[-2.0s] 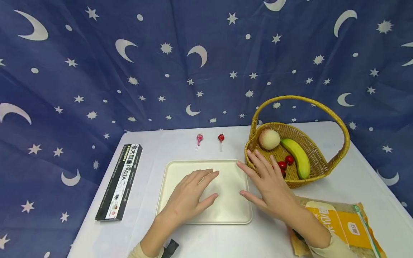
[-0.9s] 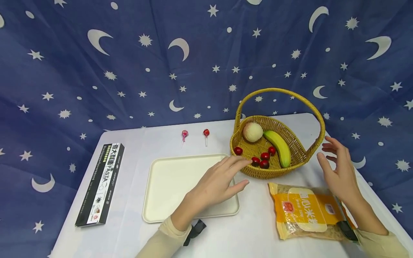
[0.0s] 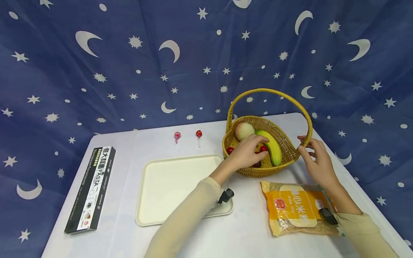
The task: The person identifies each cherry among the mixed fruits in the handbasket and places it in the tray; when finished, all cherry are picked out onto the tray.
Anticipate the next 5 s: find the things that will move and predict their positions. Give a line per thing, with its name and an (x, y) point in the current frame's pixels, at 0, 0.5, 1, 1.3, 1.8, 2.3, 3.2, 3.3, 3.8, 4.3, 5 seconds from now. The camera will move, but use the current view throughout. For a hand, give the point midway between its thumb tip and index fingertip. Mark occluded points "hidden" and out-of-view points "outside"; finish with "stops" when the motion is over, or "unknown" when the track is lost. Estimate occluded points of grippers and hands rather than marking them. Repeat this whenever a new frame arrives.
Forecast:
red cherry: (263, 149) (263, 149) (263, 149) (266, 148) (266, 149) (264, 145) (240, 142) (235, 144) (199, 151) (168, 157) (154, 167)
left hand: (267, 146) (269, 146) (269, 148) (269, 149) (267, 152) (268, 147) (243, 144) (237, 146) (201, 153) (171, 159) (156, 167)

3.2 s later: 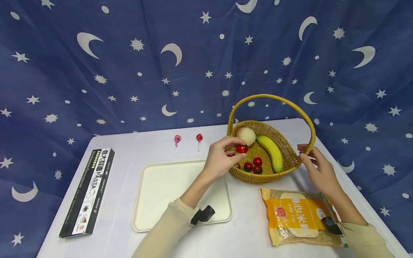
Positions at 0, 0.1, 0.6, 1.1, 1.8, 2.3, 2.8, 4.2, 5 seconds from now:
red cherry: (241, 148) (236, 150) (199, 156) (168, 162) (153, 171) (155, 175) (154, 177) stops
left hand: (245, 150) (238, 151) (201, 158) (170, 163) (155, 171) (158, 175) (159, 175) (198, 156) (253, 151)

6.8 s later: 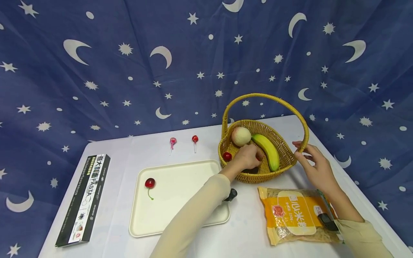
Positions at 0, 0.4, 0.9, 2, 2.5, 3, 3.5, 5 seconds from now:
red cherry: hidden (259, 158) (258, 150) (254, 153) (230, 152) (199, 155) (165, 163) (168, 181)
left hand: (261, 160) (260, 160) (263, 152) (259, 154) (234, 154) (203, 155) (170, 164) (174, 181)

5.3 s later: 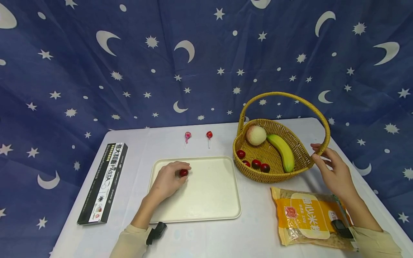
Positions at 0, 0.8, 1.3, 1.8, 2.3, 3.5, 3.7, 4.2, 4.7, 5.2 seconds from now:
dark red cherry: (265, 168) (265, 168) (265, 168) (265, 168) hidden hidden (274, 162) (279, 155) (266, 155) (246, 154)
left hand: (188, 173) (210, 162) (238, 156) (267, 157) (278, 163) (273, 169) (277, 164) (282, 157) (270, 156) (249, 156)

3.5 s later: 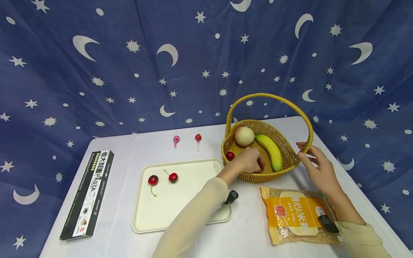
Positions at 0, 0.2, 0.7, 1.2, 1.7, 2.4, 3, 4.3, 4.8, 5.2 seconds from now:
dark red cherry: hidden (262, 161) (266, 155) (253, 156) (233, 156) (209, 158) (198, 162) (195, 174) hidden hidden
left hand: (261, 169) (266, 164) (269, 157) (257, 157) (236, 157) (212, 159) (202, 163) (201, 172) (212, 165) (223, 160)

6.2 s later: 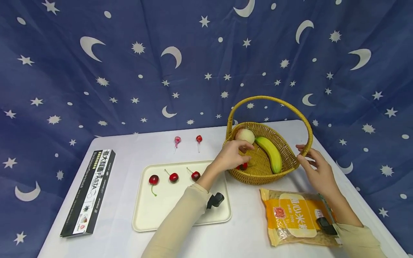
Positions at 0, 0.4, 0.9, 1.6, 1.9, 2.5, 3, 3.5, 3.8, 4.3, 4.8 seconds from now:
red cherry: (243, 166) (243, 166) (247, 162) (251, 157) (252, 152) (239, 156) (201, 167) (161, 185) (153, 193) (151, 200) (151, 201)
left hand: (252, 154) (253, 158) (254, 165) (255, 161) (257, 154) (243, 157) (206, 168) (167, 184) (158, 192) (157, 201) (159, 193)

